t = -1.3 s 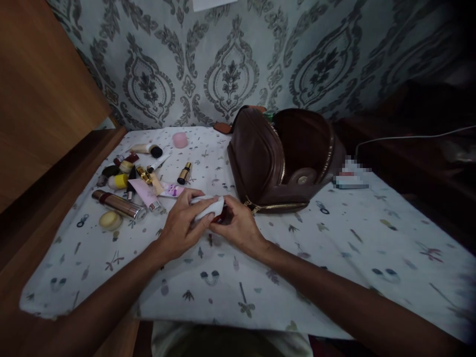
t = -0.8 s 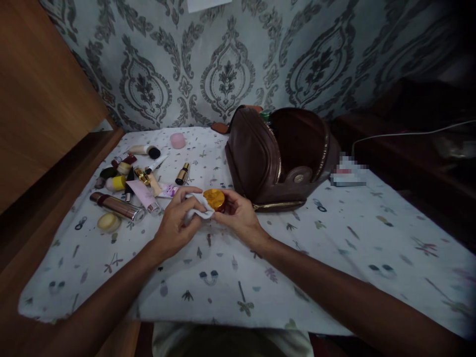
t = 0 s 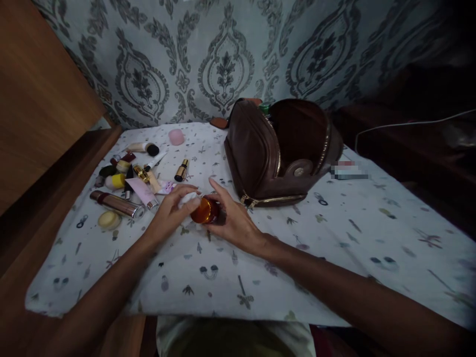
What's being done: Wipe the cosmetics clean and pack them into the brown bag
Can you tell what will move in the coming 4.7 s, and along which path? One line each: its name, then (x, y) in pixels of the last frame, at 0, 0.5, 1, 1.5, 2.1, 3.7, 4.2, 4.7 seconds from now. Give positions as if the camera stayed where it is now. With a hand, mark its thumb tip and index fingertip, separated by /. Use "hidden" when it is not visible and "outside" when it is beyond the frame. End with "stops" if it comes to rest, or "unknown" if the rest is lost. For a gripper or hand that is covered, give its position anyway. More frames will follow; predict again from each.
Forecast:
white cleaning wipe: (187, 201) hidden hidden hidden (192, 200) hidden (191, 224) hidden
small dark red jar with gold lid: (205, 210) (202, 212) (202, 211) (204, 220) (212, 197) (211, 203) (212, 201) (214, 200)
left hand: (200, 198)/(201, 194) (210, 219)/(210, 204) (209, 217)/(209, 200) (205, 211)/(205, 212) (201, 204)/(205, 195) unknown
right hand: (204, 224)/(207, 178) (206, 225)/(207, 180) (205, 226)/(206, 181) (200, 228)/(201, 190) (212, 204)/(207, 185) (201, 222)/(206, 185) (202, 223)/(208, 183) (203, 219)/(210, 180)

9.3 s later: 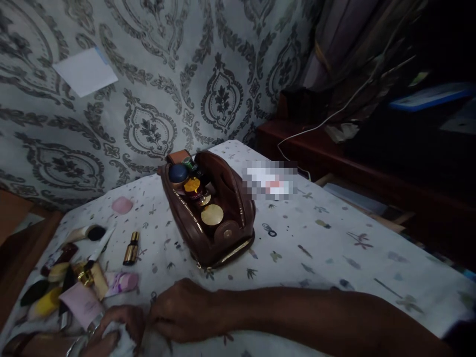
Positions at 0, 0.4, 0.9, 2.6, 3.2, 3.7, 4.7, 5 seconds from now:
white cleaning wipe: (119, 339) (124, 347) (120, 338) hidden outside (58, 346) (54, 354) outside
tall silver bottle with red band: (46, 344) (46, 344) (46, 344) (46, 344) outside (108, 327) (129, 324) (115, 344)
left hand: (117, 326)/(126, 331) (129, 325)/(140, 314) (129, 310)/(136, 298) unknown
right hand: (155, 329)/(156, 328) (159, 313)/(161, 326) (133, 295)/(139, 298) (135, 310)/(133, 306) (116, 348)/(119, 339) outside/(116, 355) outside/(129, 339) outside/(128, 342)

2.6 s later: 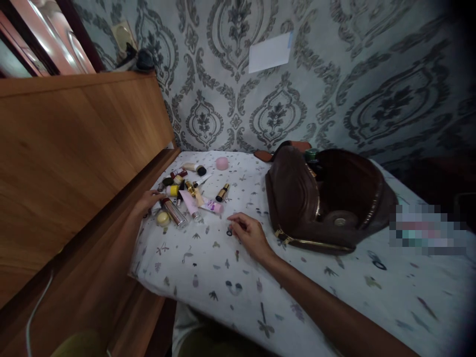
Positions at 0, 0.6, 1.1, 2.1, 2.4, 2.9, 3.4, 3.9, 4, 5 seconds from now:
white cleaning wipe: hidden (157, 199) (205, 206) (202, 208) (198, 215) stops
tall silver bottle with red band: (171, 210) (175, 205) (226, 216) (231, 225) stops
right hand: (232, 223)/(227, 221) (224, 229)/(221, 228) (221, 240)/(224, 232) (232, 246)/(229, 232) stops

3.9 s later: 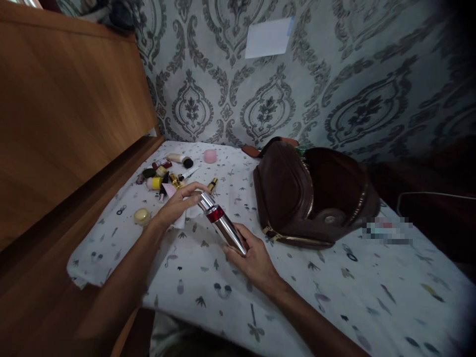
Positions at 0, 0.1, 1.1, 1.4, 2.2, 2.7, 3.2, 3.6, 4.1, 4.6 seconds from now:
white cleaning wipe: (184, 214) (183, 217) (184, 214) (184, 215) (185, 216) (186, 217) (187, 217) (198, 205) (200, 221) (207, 233)
tall silver bottle with red band: (223, 223) (223, 223) (223, 224) (223, 224) (223, 224) (223, 224) (223, 224) (227, 219) (222, 234) (226, 234)
left hand: (202, 197)/(208, 193) (203, 200)/(212, 189) (202, 201)/(210, 189) (204, 199)/(204, 198) (205, 199)/(207, 197) (207, 201)/(207, 200) (206, 198)/(207, 196) (190, 177)/(201, 179) (213, 196)/(208, 200) (215, 200)/(224, 204)
right hand: (226, 246)/(222, 229) (226, 245)/(222, 229) (225, 245)/(223, 230) (225, 246)/(222, 232) (225, 246)/(222, 232) (225, 247)/(222, 231) (223, 247)/(220, 234) (230, 241)/(227, 225) (220, 253)/(219, 245) (228, 246)/(219, 245)

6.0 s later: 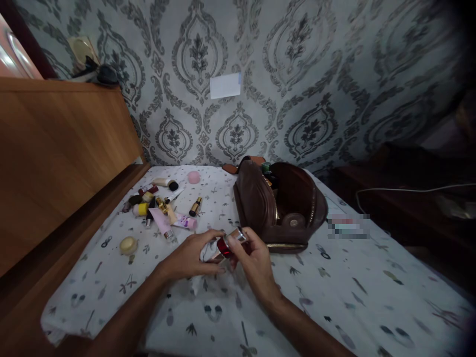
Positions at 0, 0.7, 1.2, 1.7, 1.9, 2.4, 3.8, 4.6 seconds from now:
white cleaning wipe: (205, 256) (181, 238) (213, 248) (252, 261) (269, 266) (263, 273) (265, 279) (264, 278)
tall silver bottle with red band: (222, 248) (218, 239) (214, 235) (306, 239) (383, 238) (333, 174) (280, 176) (282, 184)
left hand: (225, 271)/(228, 241) (189, 211)/(192, 214) unknown
right hand: (227, 235)/(233, 244) (229, 248)/(233, 238) (224, 269)/(218, 262) (341, 291)/(338, 255) (393, 271)/(439, 239) (336, 178)/(341, 174) (281, 169)/(281, 171) (279, 170)/(282, 177)

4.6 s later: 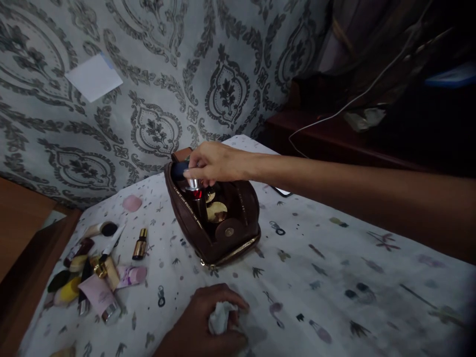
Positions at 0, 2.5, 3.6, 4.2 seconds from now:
tall silver bottle with red band: (196, 189) hidden (218, 194) (219, 212)

